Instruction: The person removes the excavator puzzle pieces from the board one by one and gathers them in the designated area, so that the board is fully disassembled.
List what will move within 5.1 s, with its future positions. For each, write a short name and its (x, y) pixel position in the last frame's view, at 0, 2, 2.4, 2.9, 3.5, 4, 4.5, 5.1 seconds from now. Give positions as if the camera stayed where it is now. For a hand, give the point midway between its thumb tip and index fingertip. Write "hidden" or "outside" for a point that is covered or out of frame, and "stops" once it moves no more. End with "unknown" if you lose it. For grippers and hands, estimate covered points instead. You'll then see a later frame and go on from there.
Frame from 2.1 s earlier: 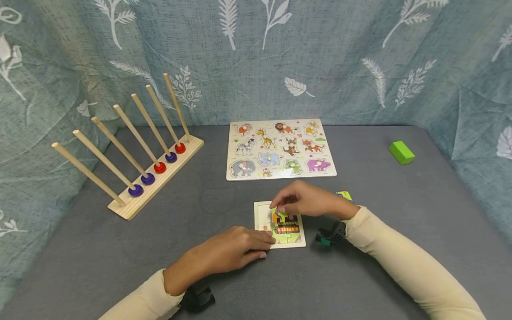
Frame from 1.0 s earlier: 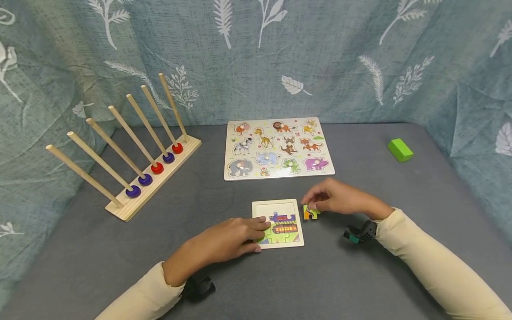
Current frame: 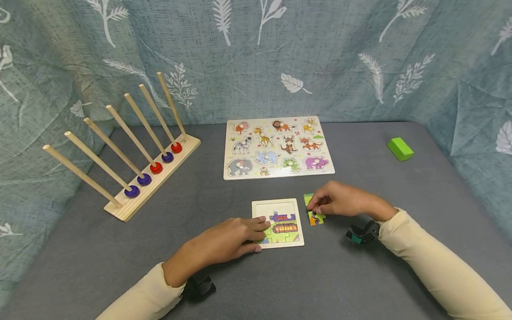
right hand: (301, 210) (268, 209) (266, 209) stops

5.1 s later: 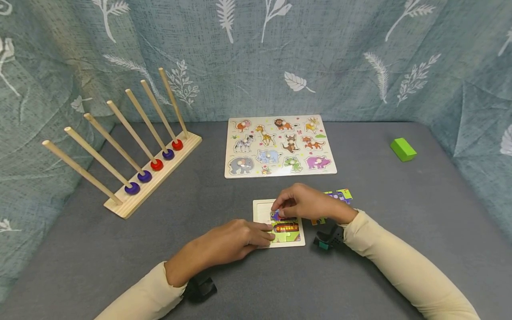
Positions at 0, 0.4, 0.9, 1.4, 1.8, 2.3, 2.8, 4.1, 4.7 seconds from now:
purple and orange jigsaw piece: (278, 219) (279, 219) (284, 214) (301, 214) (320, 211) (326, 211) (333, 214) (335, 220) (335, 220)
right hand: (265, 211) (268, 210) (274, 203) (288, 203) (304, 201) (309, 202) (317, 205) (311, 198) (288, 204)

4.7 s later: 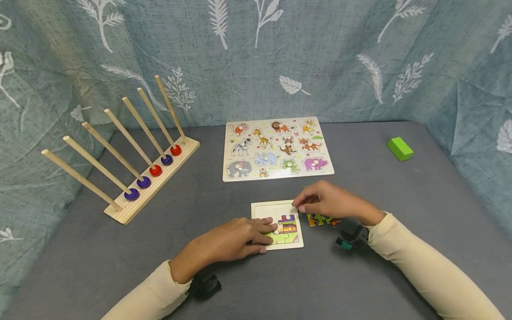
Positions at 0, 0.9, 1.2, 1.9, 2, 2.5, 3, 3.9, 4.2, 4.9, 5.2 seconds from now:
red and purple striped jigsaw piece: (288, 222) (288, 222) (288, 222) (288, 222) (288, 222) (288, 224) (287, 222) (294, 218) (303, 216) (319, 210) (327, 211)
right hand: (285, 206) (275, 210) (273, 210) (272, 210) (272, 209) (272, 215) (274, 217) (281, 212) (290, 210) (307, 205) (313, 204)

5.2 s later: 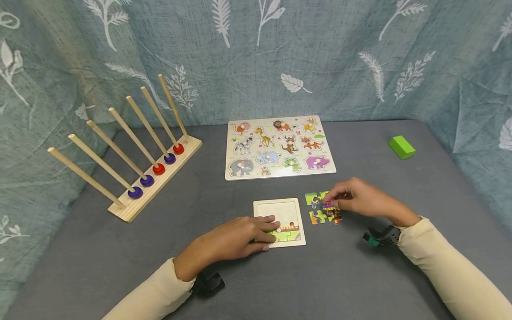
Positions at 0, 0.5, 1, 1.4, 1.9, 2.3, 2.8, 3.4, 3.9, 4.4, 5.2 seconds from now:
red and purple striped jigsaw piece: (330, 208) (341, 208) (349, 207) (350, 208) stops
right hand: (316, 202) (325, 202) (334, 202) (334, 205) (337, 203) (334, 197) (306, 203) (286, 212) (268, 219) (262, 223) (259, 223)

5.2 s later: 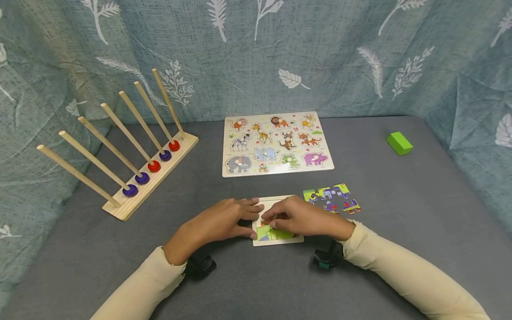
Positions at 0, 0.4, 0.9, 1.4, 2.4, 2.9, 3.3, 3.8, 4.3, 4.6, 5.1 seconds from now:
green and blue corner jigsaw piece: (263, 234) (263, 234) (263, 234) (263, 232) (265, 231) (277, 230) (295, 228) (314, 230) (321, 232) stops
left hand: (251, 224) (251, 223) (251, 223) (251, 223) (251, 223) (252, 226) (257, 228) (257, 230) stops
right hand: (257, 221) (255, 222) (253, 219) (253, 222) (254, 223) (267, 219) (281, 218) (299, 220) (306, 225) (306, 225) (307, 221)

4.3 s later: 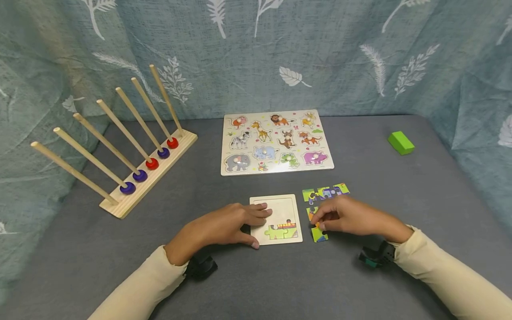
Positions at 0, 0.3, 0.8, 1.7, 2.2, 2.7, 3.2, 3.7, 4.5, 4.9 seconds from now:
right hand: (304, 225) (304, 225) (306, 221) (289, 221) (278, 221) (272, 222) (272, 222) (271, 223) (265, 223) (264, 228)

